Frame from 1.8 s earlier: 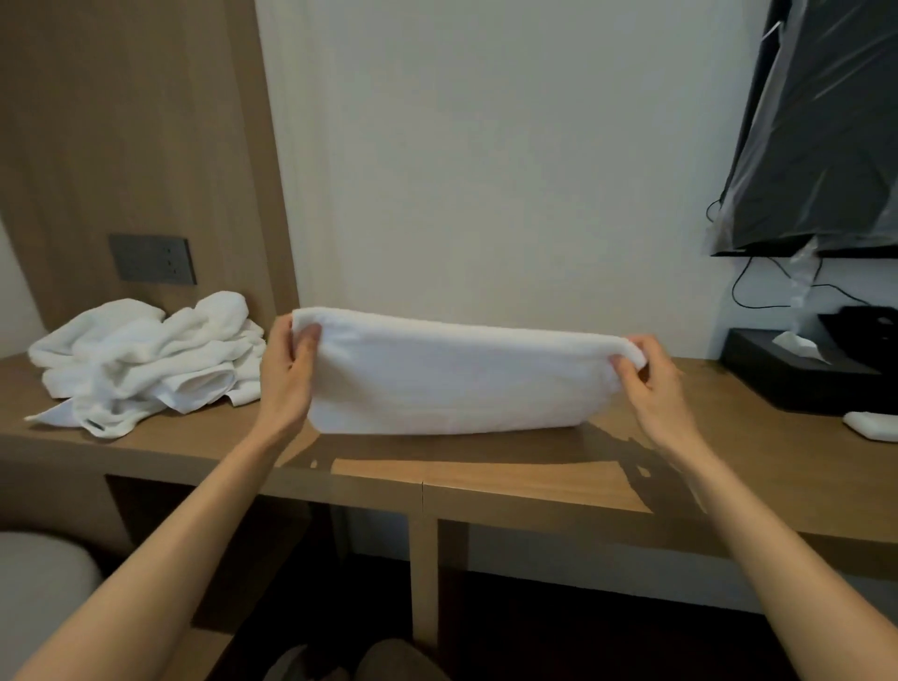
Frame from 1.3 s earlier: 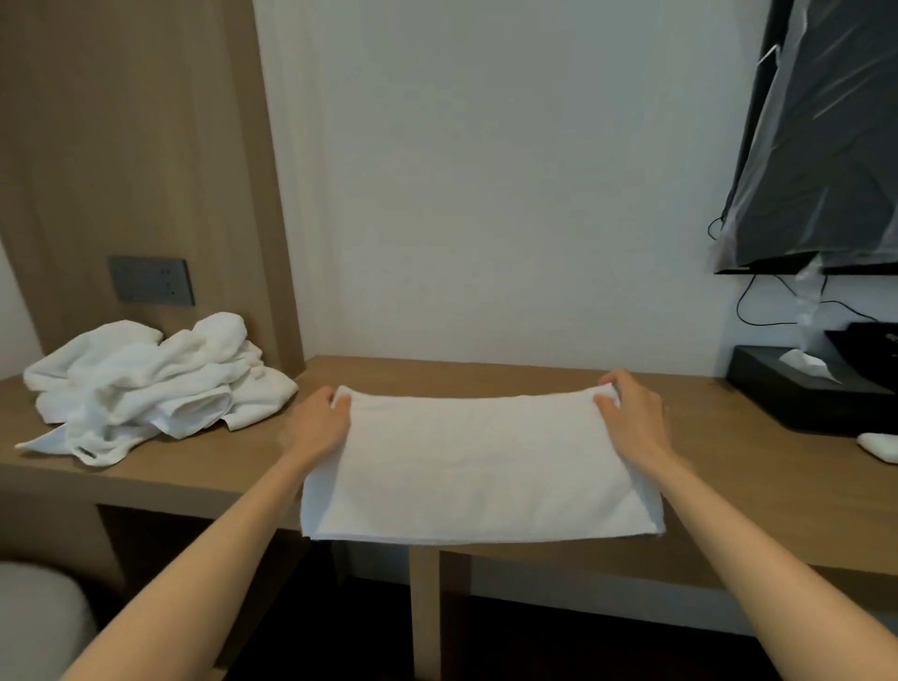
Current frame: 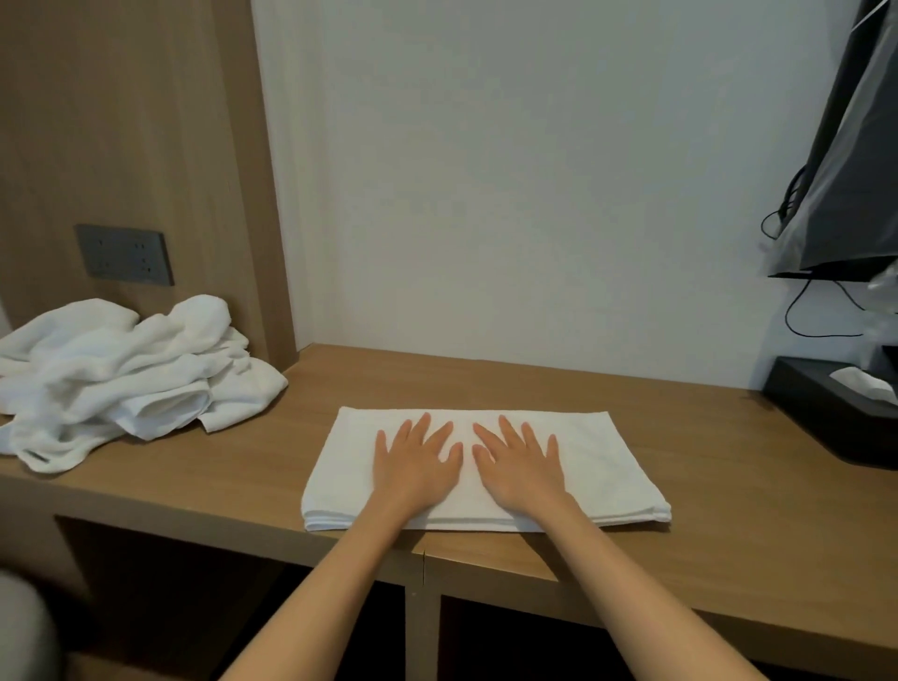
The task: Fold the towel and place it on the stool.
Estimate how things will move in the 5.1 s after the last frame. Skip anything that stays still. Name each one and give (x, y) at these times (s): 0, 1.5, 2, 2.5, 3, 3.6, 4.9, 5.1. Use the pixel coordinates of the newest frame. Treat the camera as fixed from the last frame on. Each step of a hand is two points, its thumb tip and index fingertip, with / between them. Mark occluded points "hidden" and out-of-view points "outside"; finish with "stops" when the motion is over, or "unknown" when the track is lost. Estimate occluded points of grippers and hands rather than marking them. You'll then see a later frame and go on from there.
folded white towel: (484, 468) (443, 421) (387, 354) (358, 250) (267, 234) outside hidden hidden
left hand: (456, 441)/(448, 416) (321, 379)/(324, 359) (283, 320)/(284, 305) (230, 218)/(233, 210) (86, 194)/(85, 189) outside unknown
right hand: (476, 444)/(477, 419) (554, 381)/(554, 361) (483, 327)/(486, 312) (462, 225)/(464, 218) (385, 205)/(383, 199) (94, 240)/(96, 231) outside unknown

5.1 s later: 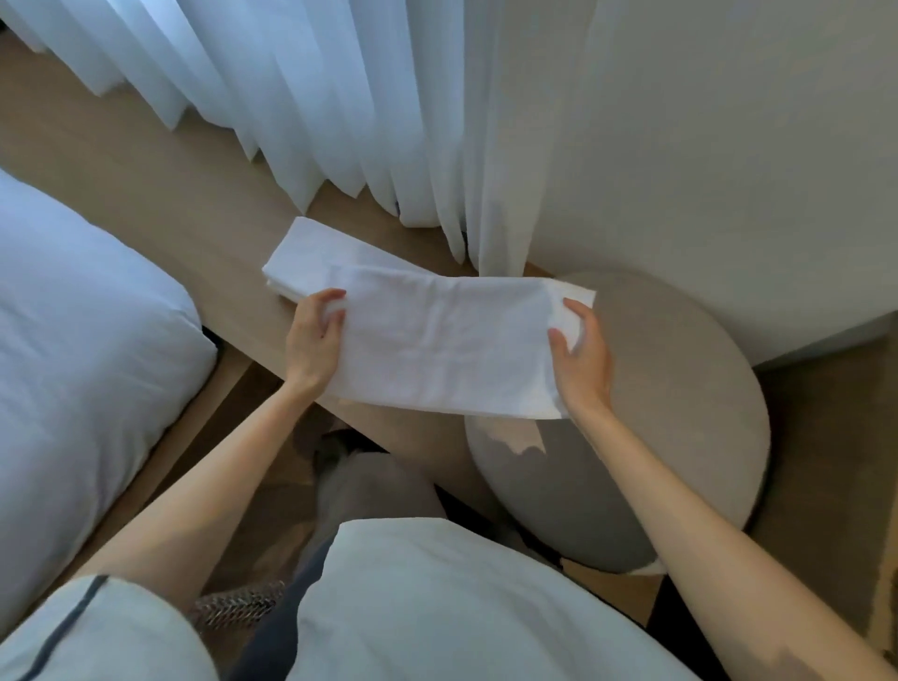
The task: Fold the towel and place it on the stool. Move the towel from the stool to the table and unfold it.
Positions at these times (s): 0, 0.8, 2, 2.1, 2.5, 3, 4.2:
folded white towel: (449, 343) (315, 248) (346, 268) stops
left hand: (341, 307)/(343, 293) (252, 216)/(262, 210) (290, 232)/(279, 235) (286, 233)/(279, 224) (353, 266)/(362, 249) (326, 252)/(329, 229) (483, 283)/(510, 271)
right hand: (555, 326)/(565, 302) (395, 268)/(407, 253) (418, 300)/(438, 289) (413, 297)/(425, 278) (362, 275)/(379, 255) (385, 284)/(407, 266) (530, 344)/(541, 329)

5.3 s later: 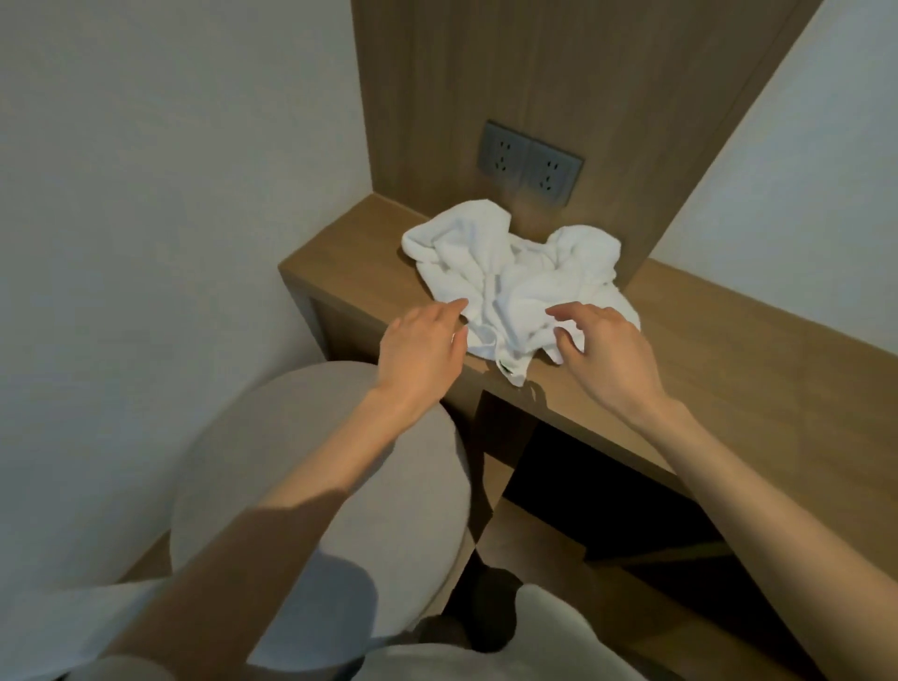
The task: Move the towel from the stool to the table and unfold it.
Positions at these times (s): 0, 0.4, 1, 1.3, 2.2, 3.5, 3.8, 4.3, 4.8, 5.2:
white towel with label: (540, 292) (540, 292) (558, 298) (591, 259) outside outside outside outside outside outside
left hand: (461, 325)/(460, 296) (499, 292)/(498, 269) (529, 288)/(514, 287) (557, 206)/(552, 211) outside outside outside outside outside outside
right hand: (559, 326)/(549, 311) (607, 281)/(591, 266) (583, 271)/(576, 271) (623, 203)/(615, 202) outside outside outside outside outside outside

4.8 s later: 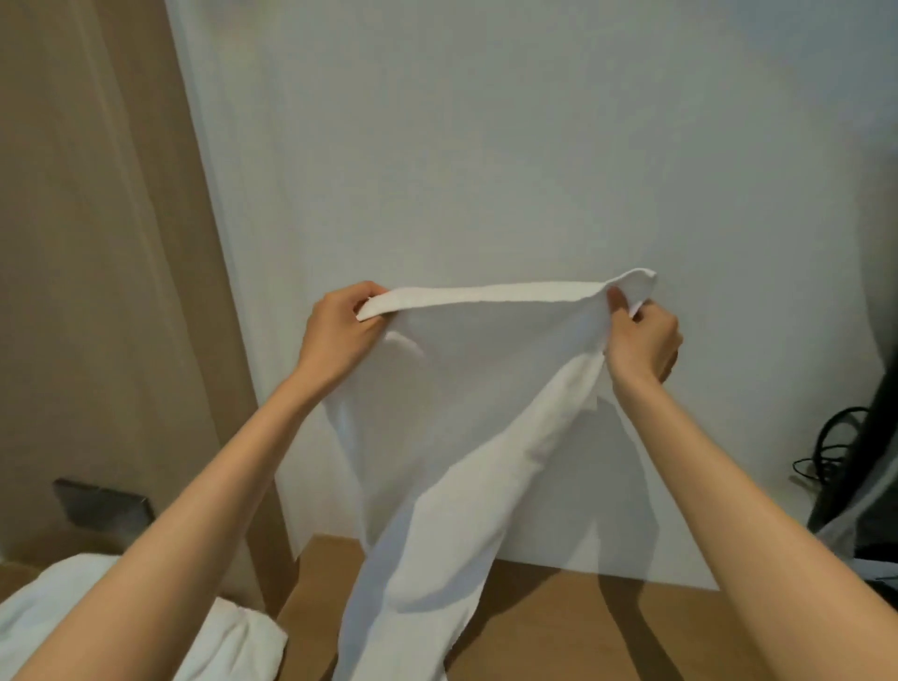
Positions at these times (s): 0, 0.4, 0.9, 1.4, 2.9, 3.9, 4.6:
white towel with label: (463, 449) (576, 412) (519, 534) outside outside stops
left hand: (389, 307)/(397, 307) (533, 209)/(554, 228) (402, 430)/(422, 438) (250, 640)/(264, 651) (398, 647)/(390, 608) (389, 603)/(366, 568) (390, 654)/(379, 607)
right hand: (619, 288)/(616, 322) (743, 185)/(740, 178) (537, 295)/(526, 300) (366, 499)/(364, 486) (429, 655)/(435, 611) (408, 623)/(414, 585) (428, 630)/(430, 599)

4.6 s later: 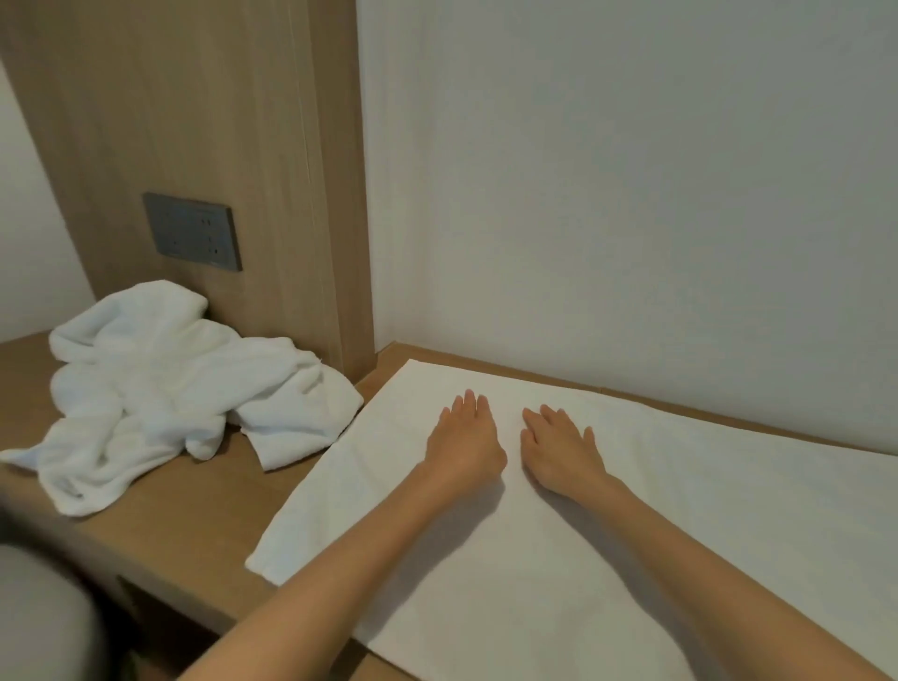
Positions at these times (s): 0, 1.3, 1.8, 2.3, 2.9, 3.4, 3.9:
white towel with label: (596, 541) (596, 541) (596, 541) (584, 550) (523, 518) (520, 514) (526, 519)
left hand: (483, 432)/(472, 387) (668, 466)/(650, 428) (681, 477)/(653, 443) (819, 543)/(818, 518) (782, 553)/(735, 465) (741, 517)/(747, 472) (748, 467)/(755, 475)
right hand: (528, 425)/(529, 405) (709, 477)/(704, 444) (838, 499)/(826, 468) outside (843, 491)/(833, 462) (853, 615)/(847, 582) outside

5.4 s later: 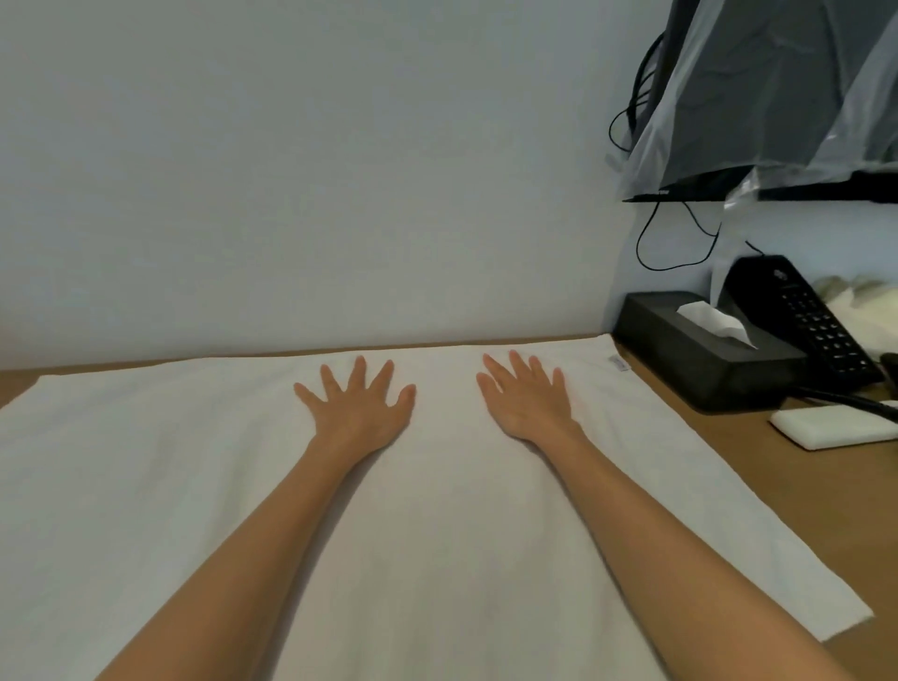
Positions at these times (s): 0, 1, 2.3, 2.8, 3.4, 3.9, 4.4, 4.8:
white towel with label: (407, 491) (407, 491) (407, 491) (407, 491) (407, 491) (350, 474) (326, 492) (302, 494)
left hand: (408, 385)/(384, 359) (407, 382)/(393, 356) (192, 388)/(194, 362) (84, 390)/(82, 369) outside outside outside outside
right hand: (483, 376)/(488, 354) (440, 384)/(432, 350) (232, 401)/(249, 371) (233, 403)/(247, 373) (193, 399)/(185, 388) outside outside outside

